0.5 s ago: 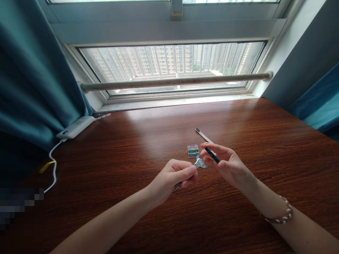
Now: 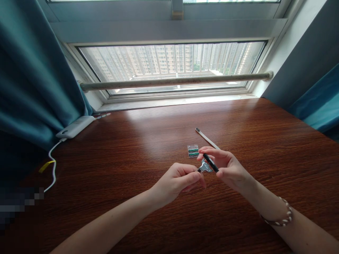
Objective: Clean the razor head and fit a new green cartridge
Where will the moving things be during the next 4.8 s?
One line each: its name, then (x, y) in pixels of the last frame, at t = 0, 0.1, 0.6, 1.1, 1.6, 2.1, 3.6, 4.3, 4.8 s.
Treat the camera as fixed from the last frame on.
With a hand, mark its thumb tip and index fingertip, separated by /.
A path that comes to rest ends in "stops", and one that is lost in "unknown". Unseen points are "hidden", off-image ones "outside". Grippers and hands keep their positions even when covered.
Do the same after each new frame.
black and silver razor handle: (193, 176) (193, 176) (193, 175) (194, 176) (195, 178) (194, 181) (192, 173) (185, 175) (185, 178)
green razor cartridge: (211, 163) (210, 164) (210, 164) (210, 166) (210, 167) (210, 170) (208, 162) (196, 149) (201, 155)
left hand: (202, 173)/(205, 189) (201, 173)/(205, 188) (202, 172)/(205, 188) (203, 174)/(207, 190) (206, 181)/(208, 191) (207, 182)/(209, 194) (202, 172)/(200, 182) (191, 155)/(198, 167) (193, 159)/(200, 176)
right hand: (218, 176)/(204, 153) (218, 177)/(203, 153) (216, 178)/(204, 154) (217, 182)/(205, 157) (216, 185)/(204, 159) (217, 189)/(205, 161) (212, 175)/(203, 156) (205, 164)/(206, 143) (211, 160)/(206, 156)

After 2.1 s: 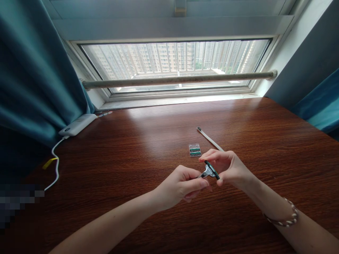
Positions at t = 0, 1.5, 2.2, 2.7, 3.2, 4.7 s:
black and silver razor handle: (197, 180) (194, 172) (187, 174) (186, 177) (188, 180) (179, 155)
green razor cartridge: (212, 170) (210, 162) (198, 148) (203, 154) (204, 157) (188, 136)
left hand: (209, 182)/(211, 193) (205, 171)/(202, 182) (193, 154)/(200, 166) (195, 158)/(203, 175) (196, 159)/(205, 178) (181, 143)/(188, 148)
right hand: (220, 189)/(207, 160) (214, 174)/(205, 155) (208, 164)/(209, 142) (213, 160)/(208, 156) (212, 163)/(207, 159) (202, 157)/(206, 169)

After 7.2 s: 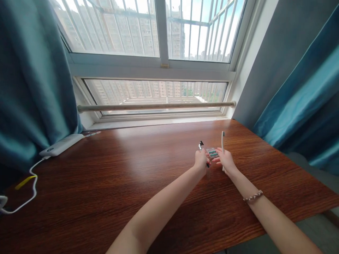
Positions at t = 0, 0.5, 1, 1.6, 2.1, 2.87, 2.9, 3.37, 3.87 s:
black and silver razor handle: (204, 155) (217, 153) (209, 154) (215, 159) (221, 157) (230, 155) stops
green razor cartridge: (202, 143) (214, 142) (208, 144) (212, 145) (217, 144) (223, 143) (224, 143) (224, 146) (224, 146)
clear plastic cartridge case: (213, 153) (225, 152) (223, 151) (223, 151) (222, 150) (235, 148) stops
white toothbrush: (223, 150) (233, 149) (236, 149) (231, 151) (230, 150) (236, 156) stops
left hand: (203, 149)/(205, 151) (217, 147)/(217, 149) (210, 150)/(211, 152) (215, 153)/(216, 154) unknown
right hand: (215, 150)/(216, 148) (226, 149)/(227, 147) (237, 152)/(235, 149) (232, 153)/(231, 151) (221, 153)/(227, 149) (234, 151)/(241, 143) (235, 150)/(242, 143) (190, 158)/(187, 152) (183, 152)/(187, 145)

